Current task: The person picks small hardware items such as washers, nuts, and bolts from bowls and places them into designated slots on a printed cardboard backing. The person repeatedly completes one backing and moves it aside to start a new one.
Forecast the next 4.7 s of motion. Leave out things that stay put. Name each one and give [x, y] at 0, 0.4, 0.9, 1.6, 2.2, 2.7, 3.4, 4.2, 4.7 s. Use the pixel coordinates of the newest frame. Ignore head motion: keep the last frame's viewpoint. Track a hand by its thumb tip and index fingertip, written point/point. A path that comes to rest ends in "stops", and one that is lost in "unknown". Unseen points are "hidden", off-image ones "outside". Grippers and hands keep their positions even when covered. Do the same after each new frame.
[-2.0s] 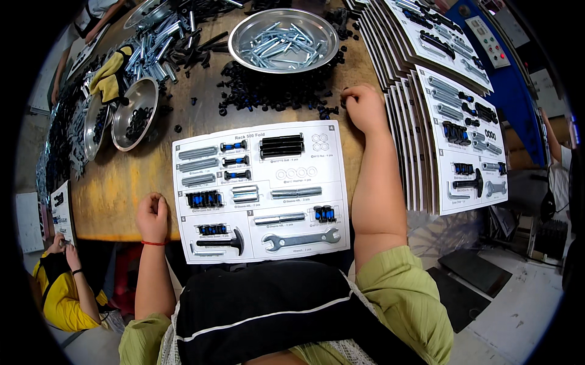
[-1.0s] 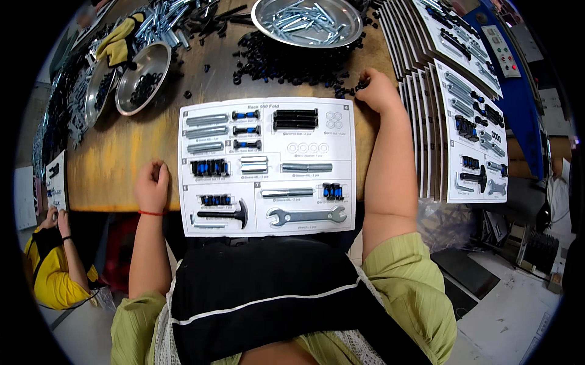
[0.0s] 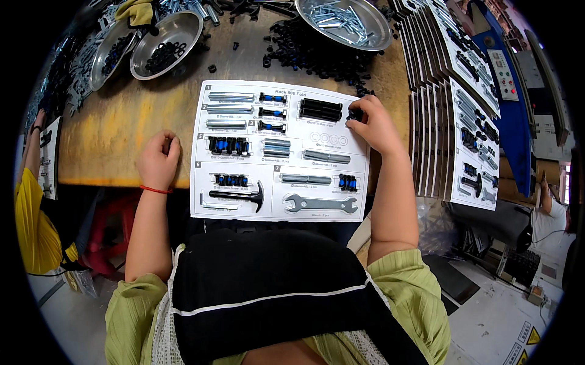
bunch of black washers: hidden hidden hidden [179, 53] [167, 46] [182, 30] [332, 137] stops
left hand: [174, 140]/[172, 138] [179, 139]/[177, 138] [162, 54]/[160, 50] [175, 61]/[172, 52] [166, 49]/[162, 45] [184, 31]/[180, 31] [321, 141]/[324, 130] [311, 171]/[312, 137] [319, 173]/[319, 136]
right hand: [352, 125]/[352, 110] [356, 126]/[354, 109] [376, 127]/[378, 125] [377, 126]/[377, 129] [377, 127]/[377, 129] [383, 126]/[382, 125] [339, 138]/[338, 134] [322, 162]/[329, 140] [333, 163]/[339, 146]

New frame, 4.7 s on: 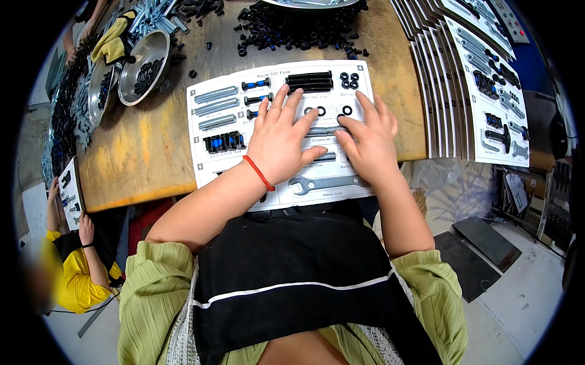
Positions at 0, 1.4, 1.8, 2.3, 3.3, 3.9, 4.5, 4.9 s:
white printed hardware card: [282, 136] [284, 138] [287, 137] [299, 128] [490, 106] [485, 106] [499, 93] [499, 93]
white printed hardware card: [70, 193] [70, 193] [70, 193] [70, 193] [70, 193] [70, 193] [70, 193] [169, 165]
left hand: [323, 150]/[314, 111] [191, 145]/[192, 134] [190, 132]/[206, 126] [159, 111]/[189, 98] [471, 65]/[471, 64] [463, 68]/[456, 67] [169, 109]/[160, 106] [122, 201]/[118, 205]
right hand: [337, 136]/[341, 117] [370, 141]/[376, 124] [386, 126]/[383, 109] [457, 118]/[448, 94] [551, 120]/[539, 115] [543, 121]/[531, 115] [528, 132]/[517, 106] [431, 103]/[419, 100]

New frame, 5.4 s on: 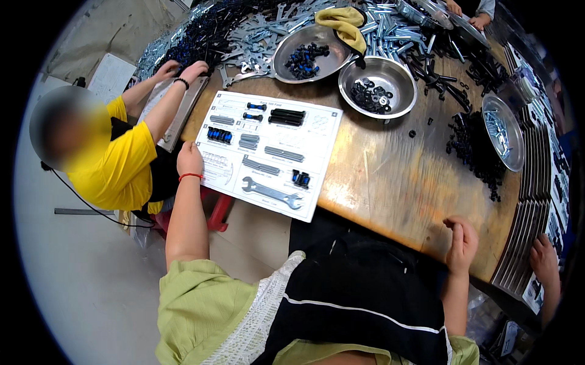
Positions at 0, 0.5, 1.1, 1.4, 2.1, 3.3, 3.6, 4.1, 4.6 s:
white printed hardware card: [265, 151] [297, 168] [359, 179] [359, 185] stops
pair of silver metal rods: hidden hidden hidden hidden [338, 36] [316, 118] [322, 121] stops
left hand: [194, 143]/[194, 142] [216, 149]/[217, 154] [280, 160]/[274, 161] [277, 110]/[270, 115] [277, 110]/[270, 115] [277, 105]/[272, 111] [278, 107]/[274, 112] [281, 108]/[277, 111] [282, 108]/[280, 112]
right hand: [457, 224]/[449, 222] [374, 190]/[381, 181] [436, 198]/[445, 197] [375, 80]/[380, 71] [339, 44]/[351, 42] [328, 119]/[331, 115] [317, 86]/[322, 82] [252, 67]/[255, 64] [276, 59]/[279, 55]

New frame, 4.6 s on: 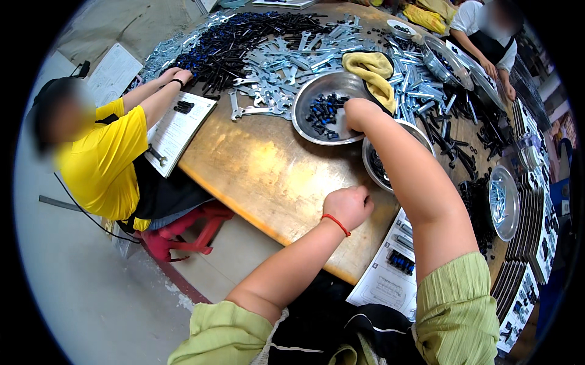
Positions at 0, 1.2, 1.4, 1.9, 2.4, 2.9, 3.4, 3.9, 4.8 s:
black bolt with blue band: hidden [424, 212] [452, 237] [442, 241] stops
left hand: [368, 199]/[361, 200] [427, 217]/[426, 211] [441, 233]/[439, 228] [422, 257]/[422, 252] [435, 232]/[437, 222] [445, 211]/[445, 204] [420, 260]/[421, 253] [428, 251]/[429, 246] [450, 201]/[445, 196]
right hand: [353, 126]/[352, 120] [424, 223]/[427, 216] [448, 243]/[455, 231] [433, 263]/[433, 261] [452, 245]/[451, 237] [458, 226]/[457, 221] [432, 266]/[435, 260] [441, 261]/[442, 256] [461, 232]/[463, 228]

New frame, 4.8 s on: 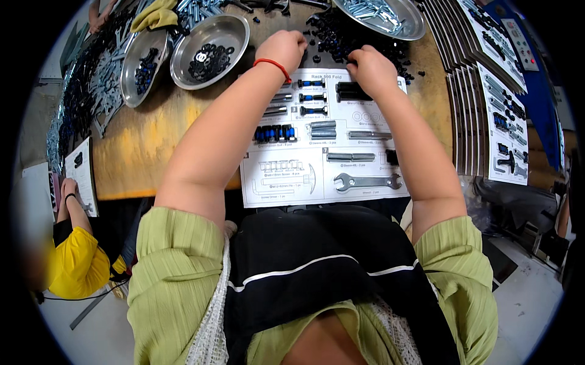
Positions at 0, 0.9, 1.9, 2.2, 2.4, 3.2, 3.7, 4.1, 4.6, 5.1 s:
small black screw with blue tip: hidden [278, 165] [285, 166] [291, 164] [291, 164] [289, 164] [284, 166] stops
left hand: [305, 44]/[300, 43] [271, 170]/[274, 160] [273, 180]/[264, 148] [267, 109]/[263, 91] [307, 65]/[303, 54] [272, 178]/[272, 155] [270, 175]/[268, 151] [306, 65]/[299, 55] [316, 50]/[309, 45] [318, 35]/[311, 32]
right hand: [351, 65]/[352, 60] [290, 170]/[285, 161] [291, 179]/[286, 160] [346, 98]/[345, 84] [346, 65]/[344, 54] [297, 169]/[298, 166] [302, 161]/[301, 155] [348, 63]/[340, 57] [348, 67]/[347, 66] [357, 69]/[357, 67]

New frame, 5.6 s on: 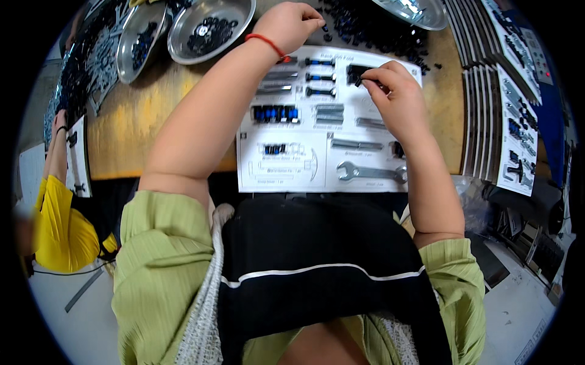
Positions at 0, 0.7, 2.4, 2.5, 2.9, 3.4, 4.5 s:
small black screw with blue tip: [359, 81] [293, 150] stops
small black screw with blue tip: [324, 27] [286, 149] stops
black T-handle screwdriver: hidden hidden hidden hidden hidden outside [292, 170]
left hand: [319, 26]/[316, 25] [281, 139]/[282, 138] [225, 122]/[219, 115] [216, 117]/[210, 111] [218, 106]/[216, 103] [218, 105]/[218, 103] [272, 177]/[264, 164]
right hand: [365, 84]/[364, 80] [303, 145]/[301, 144] [315, 146]/[319, 137] [318, 141]/[322, 132] [313, 14]/[311, 0] outside [308, 177]/[308, 168]

